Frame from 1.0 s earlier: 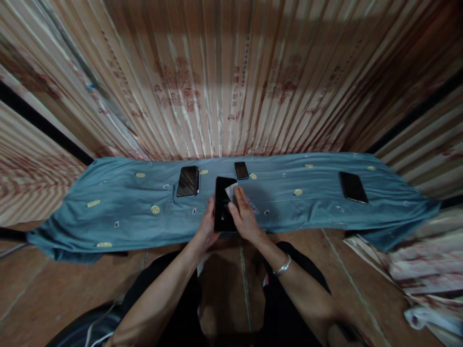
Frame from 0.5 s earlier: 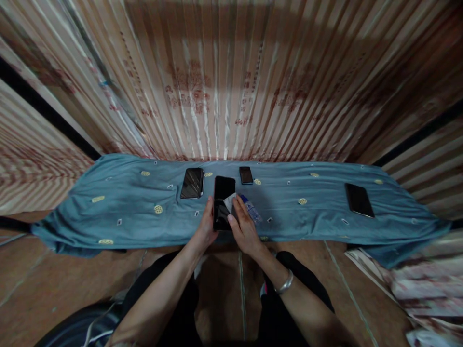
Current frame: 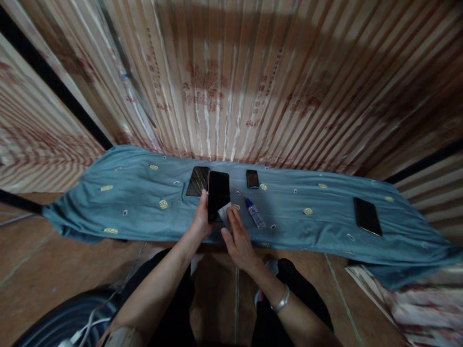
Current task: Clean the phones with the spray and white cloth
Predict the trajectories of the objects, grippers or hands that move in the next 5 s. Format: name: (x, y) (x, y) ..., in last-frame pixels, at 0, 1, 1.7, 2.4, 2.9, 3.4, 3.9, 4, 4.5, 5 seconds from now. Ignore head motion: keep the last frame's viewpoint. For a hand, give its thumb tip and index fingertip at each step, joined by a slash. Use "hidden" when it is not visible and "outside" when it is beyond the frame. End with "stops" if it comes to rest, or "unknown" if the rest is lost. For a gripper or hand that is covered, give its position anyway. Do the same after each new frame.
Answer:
black flip phone with patterned case: (218, 197) (225, 196) (239, 201) (240, 209) (240, 212) (237, 212) (229, 201) (227, 201) (218, 194) (220, 197)
white cloth: (225, 214) (220, 211) (233, 197) (247, 194) (254, 195) (250, 196) (235, 206) (233, 206) (225, 216) (227, 218)
left hand: (207, 190)/(225, 190) (210, 193)/(231, 200) (231, 205)/(235, 202) (242, 213)/(245, 206) (239, 210)/(245, 215) (232, 204)/(243, 206) (224, 195)/(234, 194) (221, 194)/(234, 195) (209, 187)/(226, 187) (208, 191)/(230, 193)
right hand: (222, 230)/(227, 208) (223, 234)/(218, 213) (240, 215)/(236, 194) (251, 208)/(253, 186) (256, 204)/(256, 186) (252, 203)/(255, 188) (238, 210)/(237, 196) (236, 212)/(235, 198) (229, 224)/(226, 206) (230, 221)/(224, 213)

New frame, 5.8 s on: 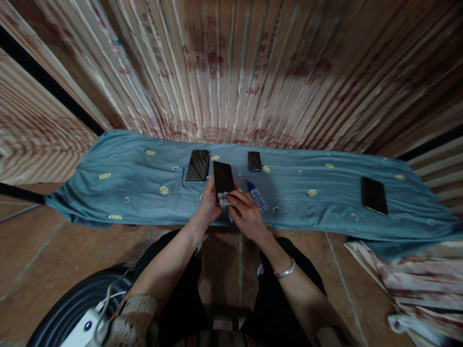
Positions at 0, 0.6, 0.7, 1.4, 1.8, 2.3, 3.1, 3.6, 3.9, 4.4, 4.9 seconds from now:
black flip phone with patterned case: (224, 182) (223, 183) (223, 183) (224, 183) (223, 183) (230, 185) (235, 182) (239, 181) (233, 185) (230, 185) (239, 180)
white cloth: (225, 201) (226, 206) (225, 206) (224, 203) (229, 203) (224, 203) (228, 196) (232, 200) (234, 193) (236, 192) (229, 197)
left hand: (212, 174)/(234, 179) (213, 178)/(230, 179) (214, 178)/(230, 179) (213, 176)/(230, 179) (210, 176)/(232, 176) (218, 179)/(239, 186) (223, 177)/(240, 186) (230, 182)/(241, 189) (225, 176)/(242, 180) (219, 174)/(239, 178) (228, 183)/(237, 182)
right hand: (230, 205)/(220, 196) (228, 206)/(222, 197) (227, 206)/(220, 198) (227, 207)/(219, 197) (231, 205)/(225, 196) (227, 205)/(219, 193) (235, 201)/(225, 189) (239, 201)/(229, 188) (242, 199)/(231, 188) (243, 198)/(234, 187) (235, 203)/(225, 186)

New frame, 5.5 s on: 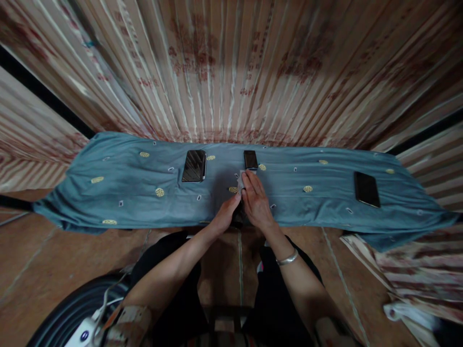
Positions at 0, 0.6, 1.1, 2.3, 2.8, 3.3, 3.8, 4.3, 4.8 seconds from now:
black flip phone with patterned case: (240, 200) (241, 199) (240, 198) (220, 180) (218, 182) (223, 184) (220, 183) (223, 185) (224, 184)
white cloth: (241, 179) (248, 178) (252, 176) (231, 195) (227, 200) (217, 199) (221, 198) (219, 197) (217, 199)
left hand: (241, 194)/(248, 193) (238, 191)/(249, 204) (234, 188)/(248, 195) (207, 173)/(229, 172) (202, 173)/(226, 172) (210, 181)/(232, 180) (206, 174)/(229, 177) (210, 179)/(232, 180) (208, 179)/(233, 181)
right hand: (244, 191)/(241, 172) (251, 186)/(250, 170) (254, 185)/(253, 171) (232, 201)/(229, 186) (229, 203)/(223, 191) (221, 207)/(213, 194) (222, 207)/(217, 193) (223, 207)/(216, 195) (219, 209)/(213, 197)

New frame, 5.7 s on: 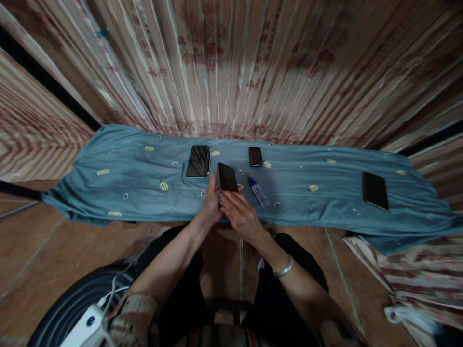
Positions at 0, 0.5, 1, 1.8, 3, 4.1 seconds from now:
black flip phone with patterned case: (228, 181) (234, 178) (228, 180) hidden (238, 194) (223, 179)
white cloth: (221, 199) (228, 194) (226, 192) (229, 187) (243, 171) (233, 186)
left hand: (213, 174)/(238, 178) (223, 175)/(239, 185) (218, 173)/(236, 182) unknown
right hand: (222, 208)/(216, 195) (230, 199)/(224, 186) (229, 202)/(222, 191) (231, 197)/(222, 186) (248, 171)/(242, 165) (232, 183)/(227, 187)

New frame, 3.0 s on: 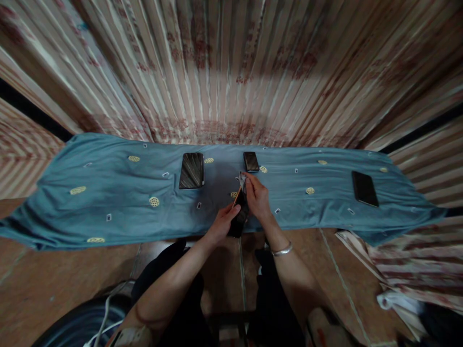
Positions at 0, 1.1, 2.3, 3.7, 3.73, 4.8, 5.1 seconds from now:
black flip phone with patterned case: (239, 205) (222, 190) (214, 189) (215, 191) (216, 191) (249, 214) (251, 213)
white cloth: (242, 180) (232, 196) (222, 205) (224, 209) (224, 208) (271, 196) (272, 197)
left hand: (242, 204)/(247, 209) (218, 187)/(228, 186) (207, 183)/(226, 182) (210, 185)/(225, 185) (211, 185)/(225, 184) (239, 205)/(258, 210) (241, 206)/(258, 210)
right hand: (248, 180)/(240, 174) (231, 194)/(225, 198) (227, 213)/(220, 197) (226, 216)/(222, 198) (226, 217)/(223, 198) (268, 186)/(266, 190) (272, 185)/(268, 187)

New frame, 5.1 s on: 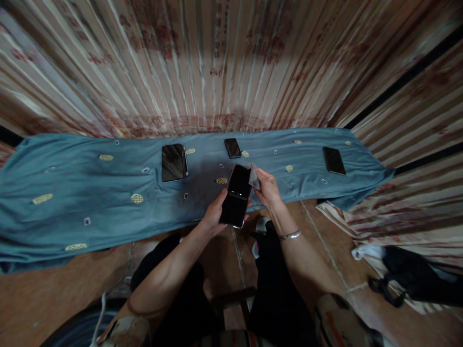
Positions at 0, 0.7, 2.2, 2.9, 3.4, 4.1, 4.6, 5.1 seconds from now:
black flip phone with patterned case: (237, 196) (222, 198) (223, 183) (257, 164) (246, 165) (237, 166) stops
white cloth: (254, 177) (238, 188) (242, 202) (264, 183) (255, 181) (247, 181) hidden hidden
small spray bottle with blue cap: (237, 181) (237, 181) (237, 181) (247, 185) (229, 180) (217, 173) stops
left hand: (226, 190)/(243, 191) (207, 183)/(227, 181) (210, 171)/(221, 167) (236, 193)/(249, 181) (223, 186)/(233, 177) (228, 184)/(234, 172) (232, 182)/(239, 170) (233, 182)/(238, 169)
right hand: (252, 166)/(249, 169) (239, 188)/(232, 183) (230, 185)/(229, 188) (260, 164)/(261, 172) (248, 165)/(249, 172) (242, 169)/(241, 171) (243, 174)/(243, 169) (244, 171)/(244, 166)

